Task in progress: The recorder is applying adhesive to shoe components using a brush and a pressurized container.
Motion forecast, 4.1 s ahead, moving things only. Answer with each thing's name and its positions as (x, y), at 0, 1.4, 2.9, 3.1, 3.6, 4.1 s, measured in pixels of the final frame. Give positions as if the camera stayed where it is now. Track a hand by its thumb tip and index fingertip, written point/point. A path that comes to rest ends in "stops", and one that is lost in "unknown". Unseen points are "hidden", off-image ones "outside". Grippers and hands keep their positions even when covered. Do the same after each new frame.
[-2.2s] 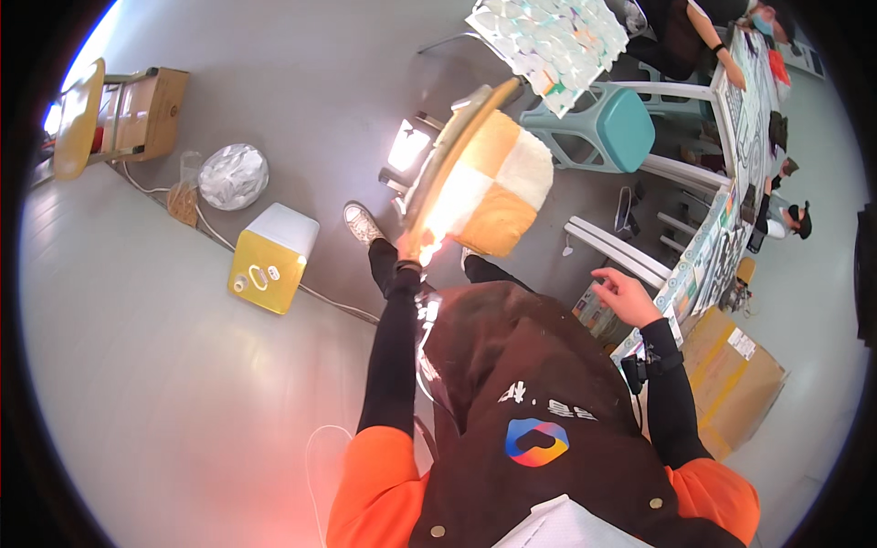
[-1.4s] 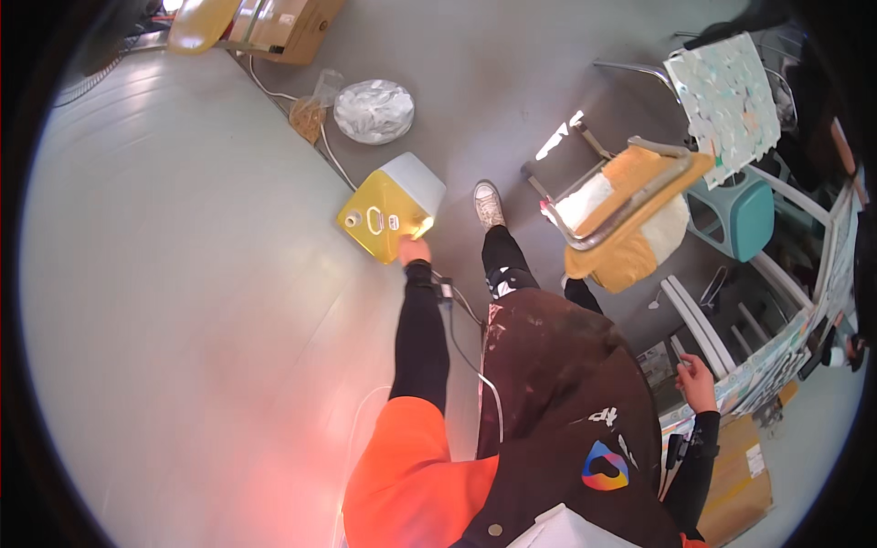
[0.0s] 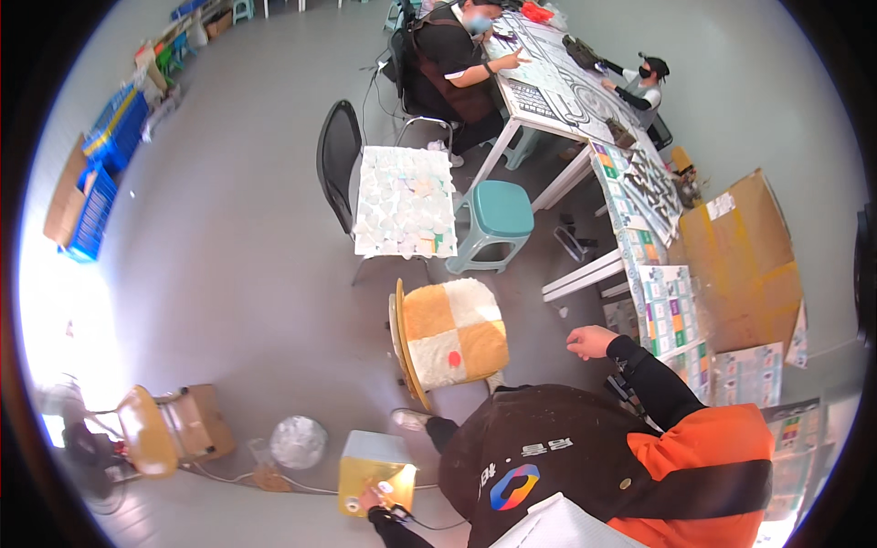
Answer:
square metal can with gold top: (375, 474) (622, 362) (680, 449) (675, 451) stops
left hand: (375, 483)/(371, 488) (666, 347)/(664, 358) (742, 447)/(740, 444) (735, 452)/(732, 448) (721, 454)/(719, 449) (714, 454)/(712, 450)
right hand: (569, 348)/(571, 344) (591, 383)/(583, 381) (621, 487)/(618, 468) (622, 486)/(617, 468) (646, 485)/(646, 467) (644, 486)/(643, 468)

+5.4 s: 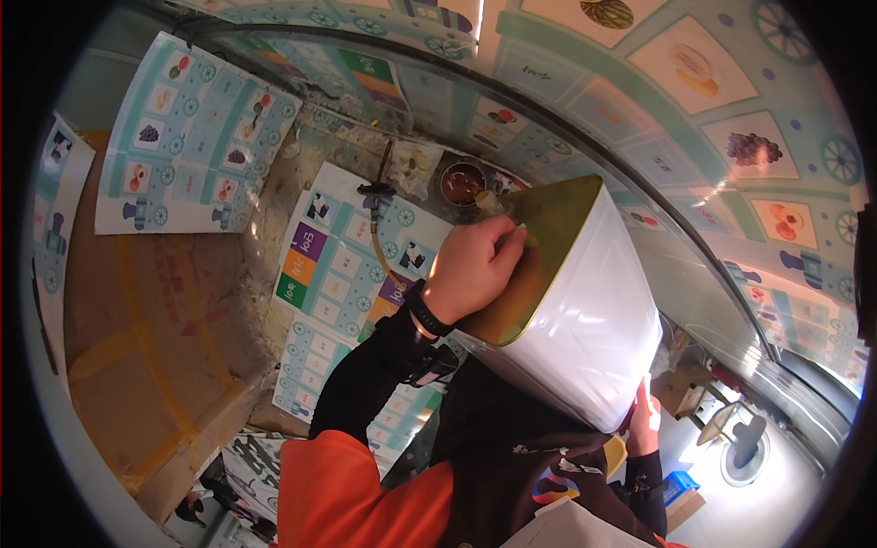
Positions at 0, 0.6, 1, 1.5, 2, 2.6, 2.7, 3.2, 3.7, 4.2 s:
square metal can with gold top: (559, 301) (560, 301) (560, 304) (560, 307) (561, 306) (561, 302) (561, 303) (558, 299) (577, 319) (649, 402)
left hand: (522, 235)/(511, 240) (521, 234)/(510, 238) (520, 234)/(508, 240) (519, 235)/(507, 241) (516, 234)/(504, 242) (518, 232)/(504, 241) (517, 232)/(504, 240) (522, 231)/(510, 234) (615, 320)/(583, 324) (723, 451)/(705, 457)
right hand: (645, 379)/(627, 403) (646, 379)/(633, 405) (648, 380)/(635, 408) (650, 381)/(636, 410) (650, 379)/(636, 409) (649, 377)/(634, 406) (648, 376)/(632, 406) (637, 369)/(624, 400) (616, 365)/(591, 369) (630, 407)/(595, 403)

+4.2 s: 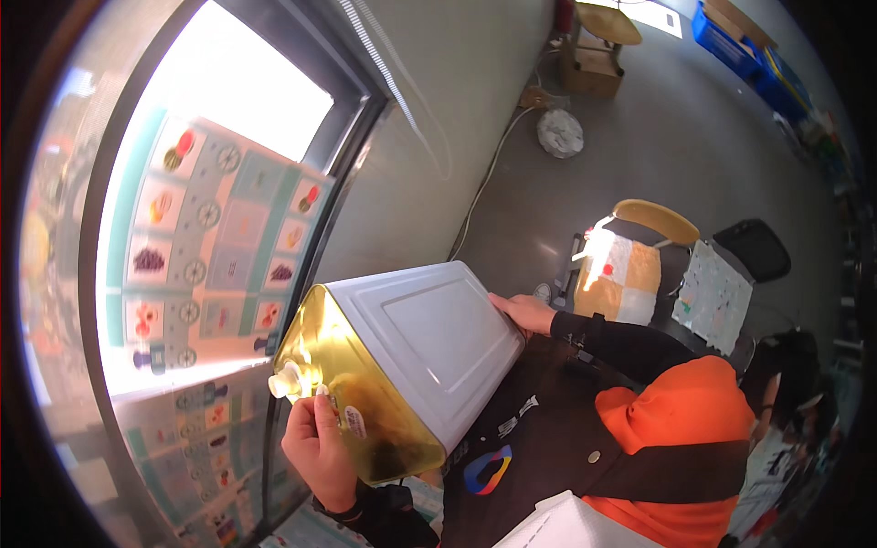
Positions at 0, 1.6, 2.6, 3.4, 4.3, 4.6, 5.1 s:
square metal can with gold top: (400, 367) (513, 172) (532, 155) stops
left hand: (321, 395)/(337, 412) (504, 173)/(504, 168) (598, 150)/(606, 151) (722, 366)/(729, 425) (634, 259)/(645, 257) (556, 243)/(552, 237) (589, 268)/(599, 255)
right hand: (494, 294)/(504, 323) (626, 348)/(635, 353) (441, 458)/(432, 452) (427, 444)/(424, 437) (445, 444)/(439, 439) (429, 435)/(419, 430) (379, 432)/(370, 426)

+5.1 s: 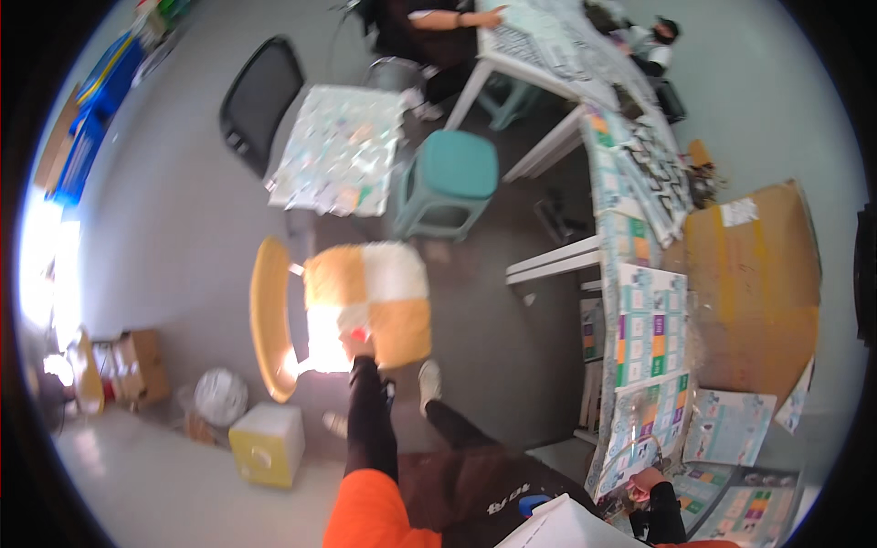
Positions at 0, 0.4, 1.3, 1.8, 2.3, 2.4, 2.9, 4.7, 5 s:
small red cap: (358, 334) (365, 321) (261, 474) (267, 455) (267, 450) (265, 448) hidden hidden hidden
left hand: (365, 332)/(344, 323) (370, 320)/(363, 329) (269, 467)/(272, 474) (268, 452)/(271, 459) (270, 449)/(267, 453) (268, 448)/(272, 453) (221, 443)/(239, 420) outside unknown
right hand: (628, 478)/(625, 488) (634, 478)/(629, 487) (644, 412)/(643, 412) (627, 425)/(627, 430) (617, 442)/(616, 433) (614, 446)/(611, 436) (596, 440)/(593, 448) (615, 478)/(616, 479) (616, 465)/(610, 460)

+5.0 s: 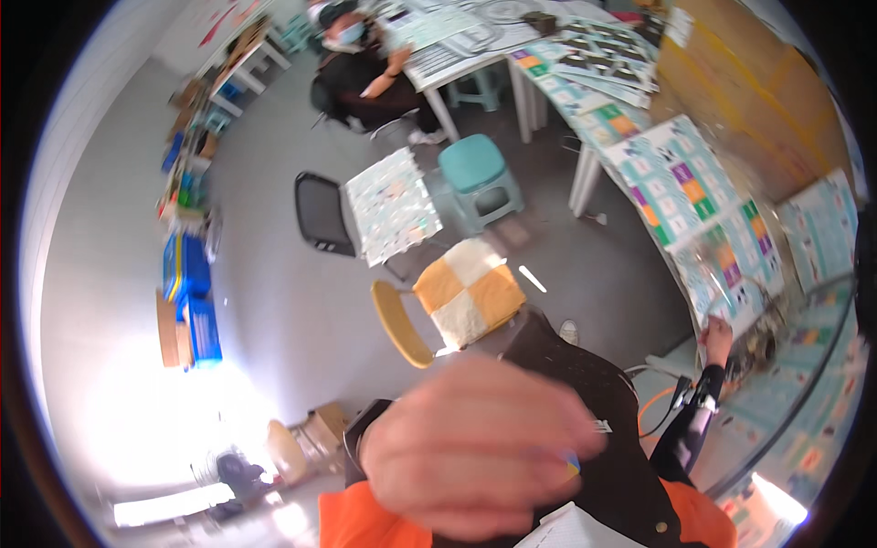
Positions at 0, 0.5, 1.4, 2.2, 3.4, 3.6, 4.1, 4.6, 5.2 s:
left hand: (543, 468)/(552, 407) (306, 376)/(386, 270) (420, 292)/(500, 340) (428, 302)/(504, 328) (424, 367)/(383, 265) (433, 354)/(399, 267) (452, 411)/(460, 304) (626, 386)/(639, 352) (501, 494)/(622, 482)
right hand: (713, 319)/(708, 317) (681, 298)/(678, 297) (669, 284)/(667, 284) (730, 294)/(743, 289) (726, 312)/(728, 320) (723, 309)/(727, 317) (725, 310)/(727, 319) (714, 309)/(720, 304) (715, 311)/(721, 309)

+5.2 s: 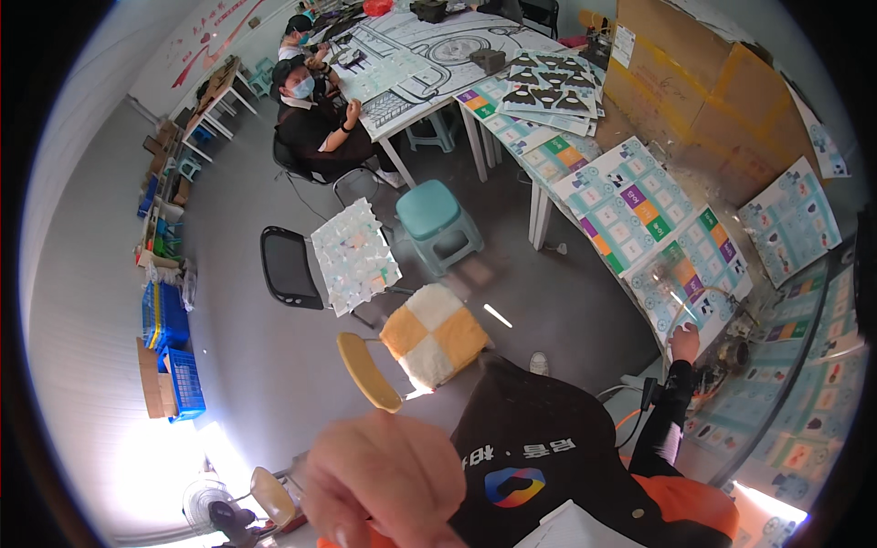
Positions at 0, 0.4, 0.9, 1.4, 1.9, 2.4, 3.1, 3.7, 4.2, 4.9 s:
left hand: outside (394, 409)/(410, 333) (505, 439)/(509, 385) (493, 420)/(495, 419) (460, 400)/(477, 416) (468, 443)/(471, 405) (255, 531)/(342, 511) (276, 426)/(233, 399) (426, 372)/(420, 359) (599, 292)/(592, 285)
right hand: (679, 329)/(686, 325) (674, 319)/(681, 316) (677, 314)/(689, 321) (691, 320)/(699, 330) (691, 318)/(697, 327) (647, 340)/(649, 337) (653, 321)/(654, 320) (633, 318)/(635, 314) (631, 373)/(637, 370) (653, 380)/(655, 377)

